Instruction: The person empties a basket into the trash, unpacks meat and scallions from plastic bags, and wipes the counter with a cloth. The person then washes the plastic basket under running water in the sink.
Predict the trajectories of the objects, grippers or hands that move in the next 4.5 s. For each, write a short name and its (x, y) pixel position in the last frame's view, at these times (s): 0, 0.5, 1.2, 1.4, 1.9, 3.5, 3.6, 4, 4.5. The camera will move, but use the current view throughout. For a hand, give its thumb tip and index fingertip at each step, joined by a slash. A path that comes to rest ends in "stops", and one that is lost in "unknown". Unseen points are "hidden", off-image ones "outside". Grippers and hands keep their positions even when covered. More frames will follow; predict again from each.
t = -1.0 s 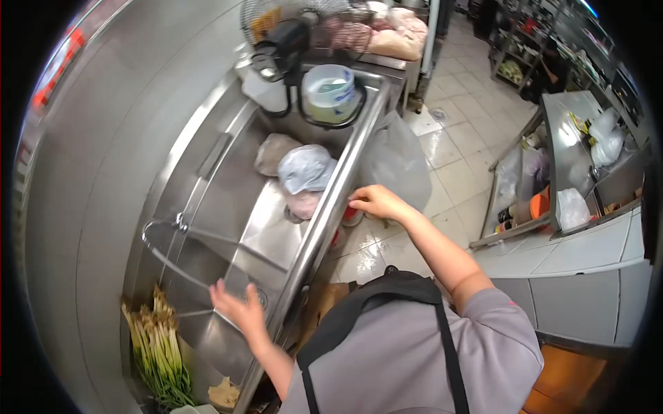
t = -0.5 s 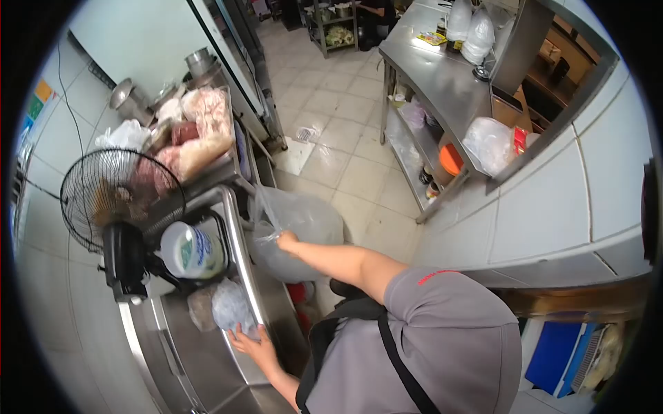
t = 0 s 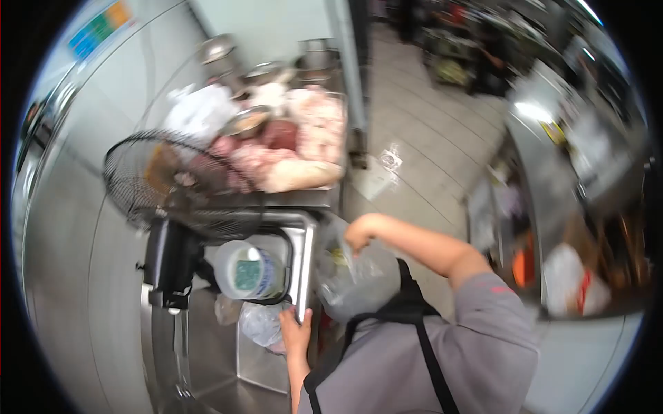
yellow-handled kitchen knife: hidden (167, 151) (168, 170) (161, 155) (154, 156) (155, 114) (159, 91) (189, 20) hidden
translucent plastic trash bag: (357, 275) (344, 294) stops
left hand: (310, 313)/(294, 310) (283, 294)/(293, 306) (282, 299)/(286, 306) (283, 299)/(287, 306) (283, 299)/(286, 305) (283, 299)/(287, 305) (284, 299)/(288, 306) (288, 297)/(287, 306) outside
right hand: (360, 258)/(361, 249) (166, 132)/(166, 136) (158, 163)/(156, 167) (146, 146)/(144, 147) (142, 130)/(139, 132) (144, 73)/(147, 77) (157, 49)/(160, 53) outside unknown

